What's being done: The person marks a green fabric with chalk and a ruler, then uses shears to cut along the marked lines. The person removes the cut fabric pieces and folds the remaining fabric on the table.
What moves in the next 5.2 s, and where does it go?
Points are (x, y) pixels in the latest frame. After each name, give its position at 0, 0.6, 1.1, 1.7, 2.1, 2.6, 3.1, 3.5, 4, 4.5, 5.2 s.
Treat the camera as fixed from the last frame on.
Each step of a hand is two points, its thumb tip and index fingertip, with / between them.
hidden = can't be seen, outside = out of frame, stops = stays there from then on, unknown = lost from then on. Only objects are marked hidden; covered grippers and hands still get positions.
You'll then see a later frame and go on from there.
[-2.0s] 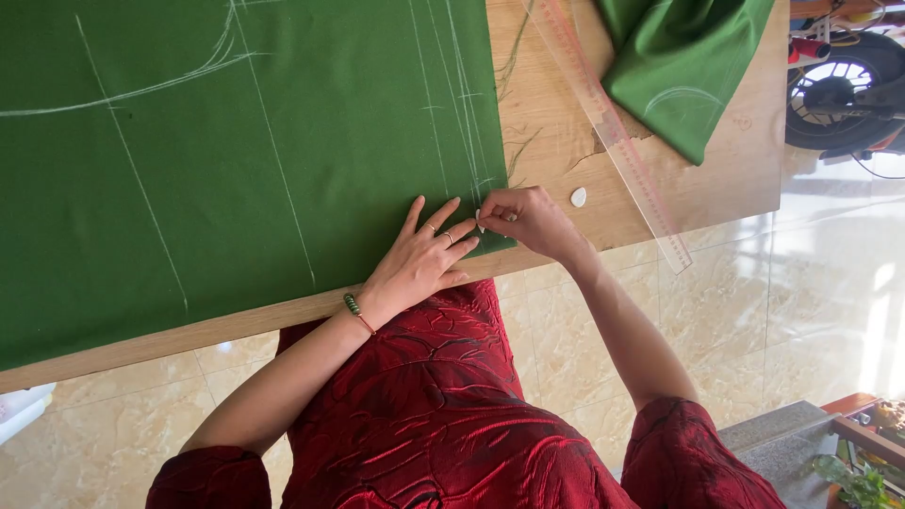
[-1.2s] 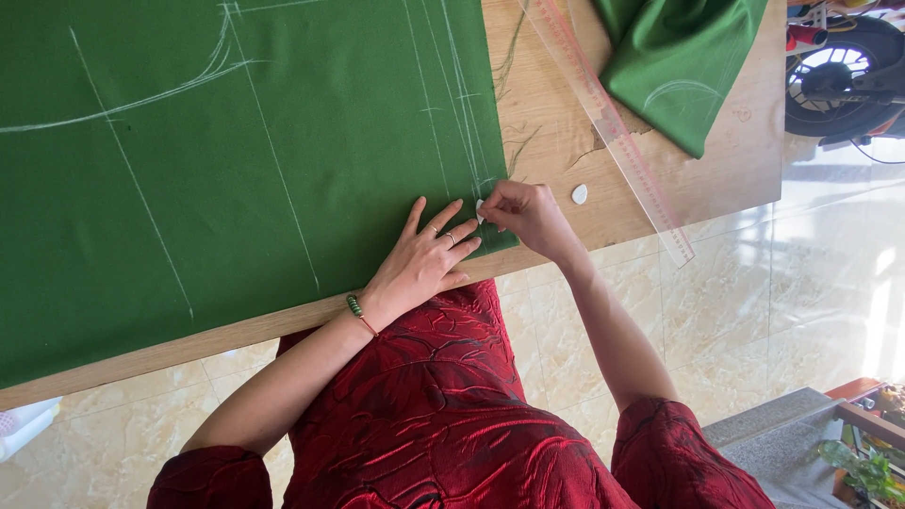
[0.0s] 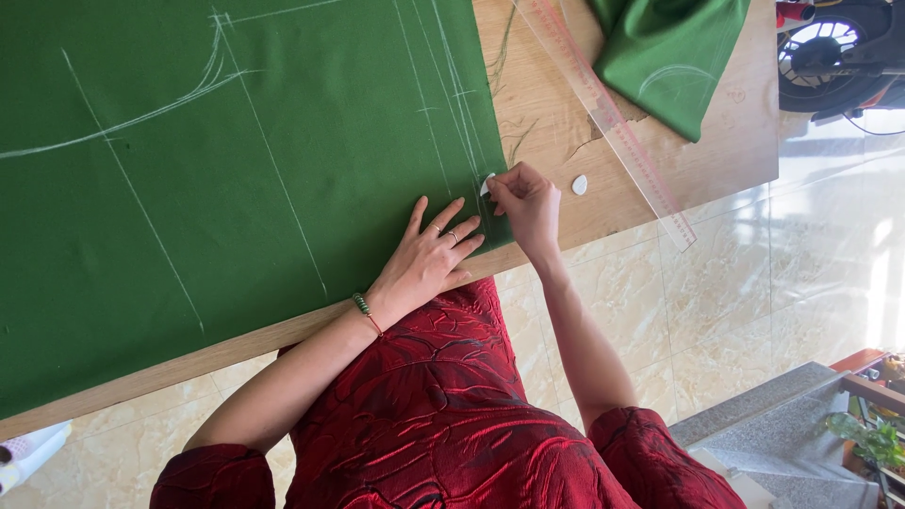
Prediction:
white triangular tailor's chalk: (486, 184) (488, 185) (513, 166) (483, 190) (486, 222) (481, 201) (499, 166) (484, 190) (487, 224) (514, 227) (485, 188)
left hand: (464, 275)/(479, 240) (467, 259)/(477, 219) (468, 252)/(474, 211) (470, 224)/(473, 191) (468, 224)/(474, 192) (467, 224)/(476, 193) (466, 223)/(474, 195) (467, 222)/(475, 195) (467, 223)/(474, 194) (479, 283)/(489, 246) (469, 218)/(477, 192)
right hand: (490, 184)/(494, 187) (492, 183)/(495, 185) (522, 160)/(529, 155) (487, 185)/(486, 182) (488, 220)/(485, 218) (483, 198)/(484, 193) (507, 162)/(507, 159) (485, 185)/(487, 182) (487, 220)/(485, 217) (513, 228)/(518, 224) (490, 185)/(491, 180)

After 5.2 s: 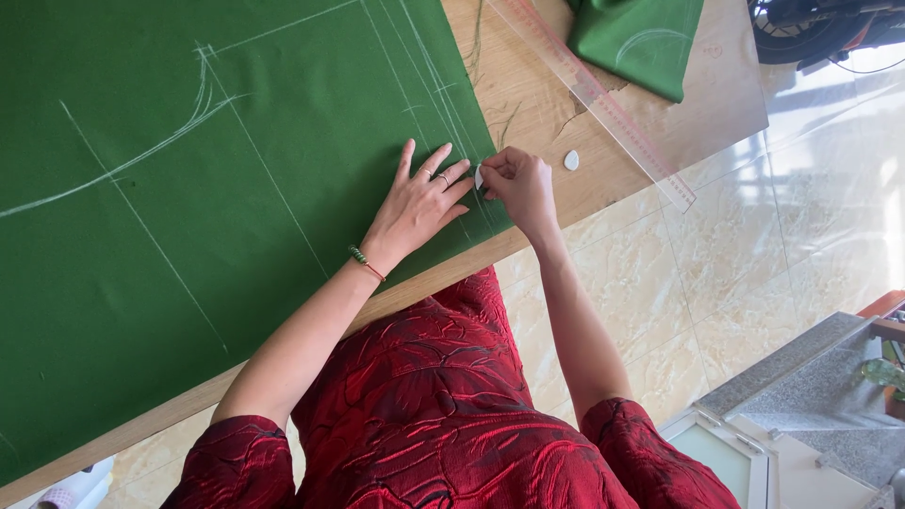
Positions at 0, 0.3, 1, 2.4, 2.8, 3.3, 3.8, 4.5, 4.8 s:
white triangular tailor's chalk: (479, 177) (479, 182) (480, 186) (331, 285) (560, 163) (692, 178) (668, 202) outside outside
clear ruler with red markings: (588, 89) (588, 89) (588, 89) (588, 89) (588, 89) (557, 38) outside outside (67, 463)
left hand: (468, 208)/(472, 182) (467, 208)/(473, 183) (466, 210)/(473, 186) (88, 357)/outside outside (262, 276)/(202, 256) (214, 337)/(157, 327) outside (59, 494)/(78, 489)
right hand: (484, 173)/(484, 169) (485, 182)/(482, 178) (484, 187)/(480, 183) (333, 282)/(333, 276) (572, 160)/(568, 159) (666, 176)/(663, 173) (641, 163)/(654, 170) outside outside

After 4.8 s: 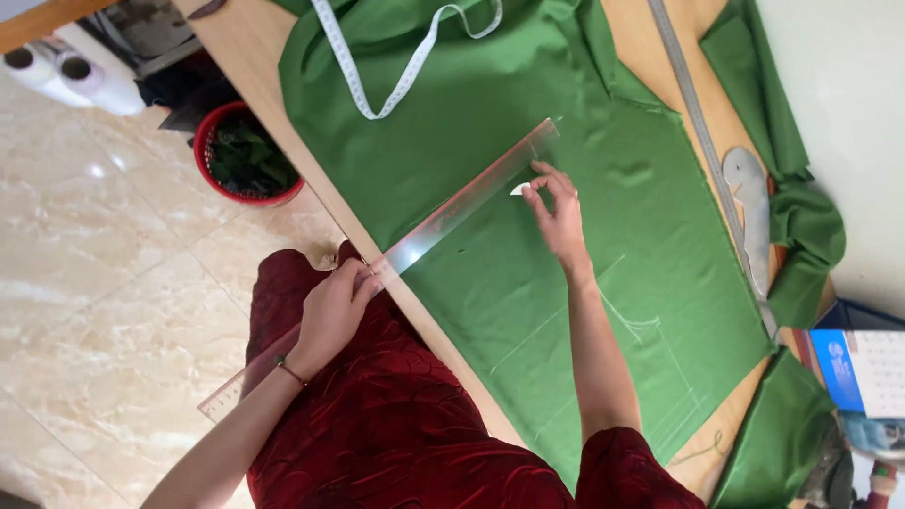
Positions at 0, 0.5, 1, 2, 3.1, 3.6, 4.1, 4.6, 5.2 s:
white triangular tailor's chalk: (520, 189) (514, 195) (514, 200) (516, 198) (515, 197) (518, 192) (467, 224) (471, 205) (477, 182)
left hand: (379, 281)/(368, 284) (377, 272)/(366, 277) (380, 275)/(361, 281) (380, 277)/(359, 284) (436, 304)/(446, 259) (455, 319)/(443, 257) stops
right hand: (522, 188)/(528, 192) (515, 194)/(522, 197) (517, 199)/(522, 201) (518, 197)/(524, 201) (517, 197)/(523, 200) (521, 192)/(527, 194) (473, 227)/(466, 217) (405, 245)/(401, 243) (481, 182)/(483, 184)

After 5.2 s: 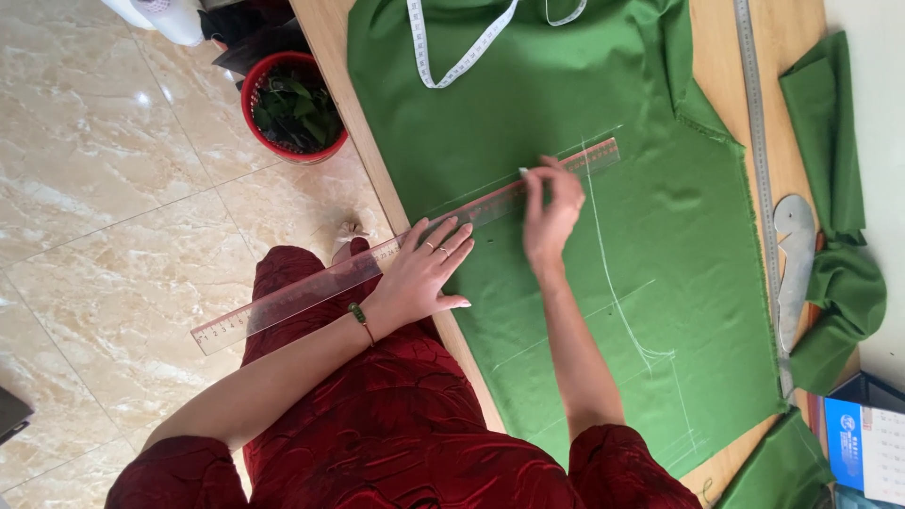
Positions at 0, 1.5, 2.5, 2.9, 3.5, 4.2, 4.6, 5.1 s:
white triangular tailor's chalk: (523, 173) hidden hidden (618, 127) hidden hidden outside outside
clear ruler with red markings: (410, 245) (415, 245) (428, 236) (434, 238) (509, 284) (573, 467) outside outside
left hand: (466, 306)/(471, 241) (464, 310)/(471, 246) (518, 250)/(523, 196) (521, 249)/(525, 190) (395, 303)/(376, 286) (513, 380)/(549, 362) (543, 454)/(575, 428) (548, 487)/(576, 457)
right hand: (528, 173)/(529, 176) (431, 219)/(446, 228) (579, 166)/(576, 163) (622, 116)/(626, 130) (462, 332)/(474, 333) (483, 457)/(483, 467) outside outside

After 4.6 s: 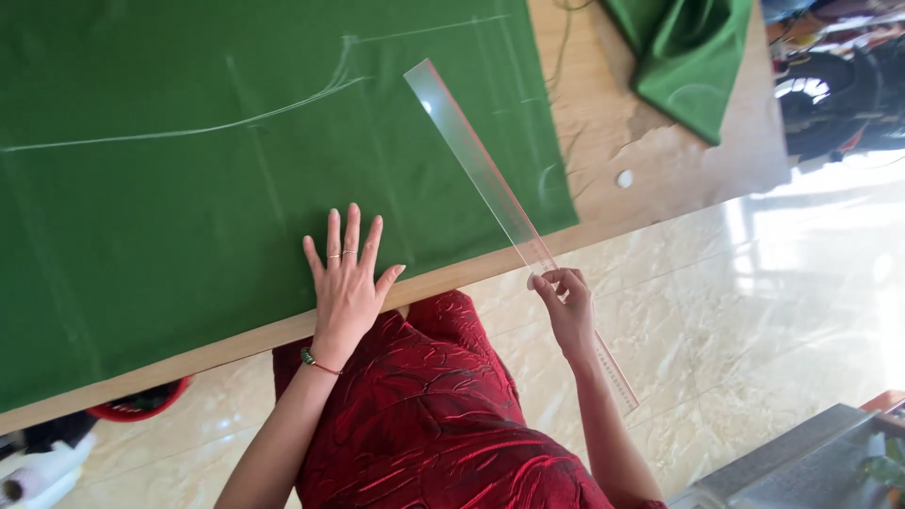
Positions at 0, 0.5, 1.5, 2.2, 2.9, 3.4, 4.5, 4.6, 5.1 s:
white triangular tailor's chalk: (532, 283) (611, 110) (613, 101) stops
clear ruler with red markings: (526, 240) (635, 87) (652, 123) stops
large black tailor's shears: hidden hidden outside outside (516, 295) (608, 316) (599, 289) stops
left hand: (401, 266)/(380, 220) (457, 254)/(432, 213) outside outside (515, 393)/(484, 426) (513, 293)/(519, 267) (539, 269)/(562, 237) stops
right hand: (532, 276)/(536, 284) (614, 109)/(624, 107) (270, 267)/(265, 256) (124, 406)/(112, 394) (493, 370)/(474, 281) (628, 343)/(579, 330) (617, 317)/(593, 293) stops

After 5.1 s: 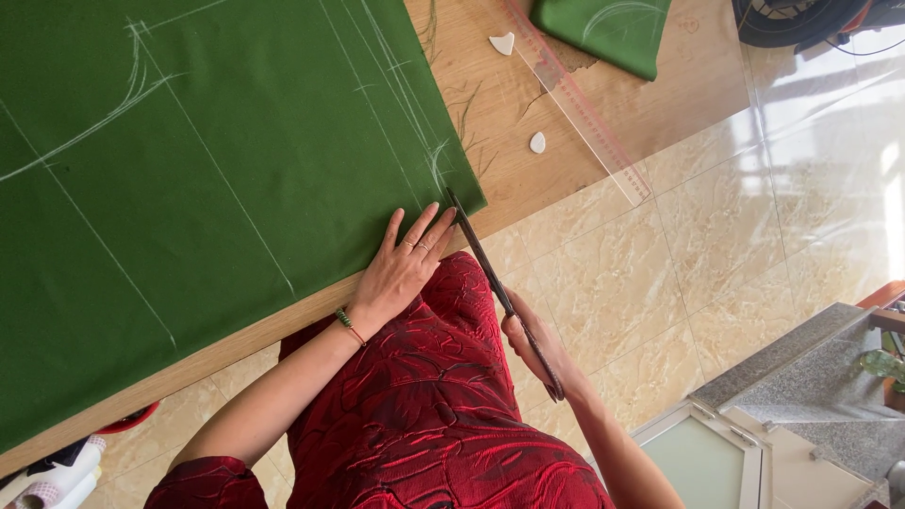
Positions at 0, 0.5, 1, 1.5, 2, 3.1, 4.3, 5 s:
large black tailor's shears: (496, 286) (496, 286) (489, 274) (486, 276) (472, 273) (437, 264) (405, 240) (401, 241)
left hand: (434, 259)/(453, 227) (432, 259)/(452, 226) (434, 260)/(453, 227) (436, 264)/(453, 226) (443, 270)/(449, 220) (410, 257)/(420, 201) (365, 225)/(401, 189) (347, 218)/(399, 186)
right hand: (510, 315)/(494, 285) (504, 310)/(490, 289) (489, 298)/(479, 286) (490, 298)/(476, 302) (478, 293)/(462, 302) (432, 278)/(421, 297) (402, 249)/(370, 263) (395, 252)/(367, 263)

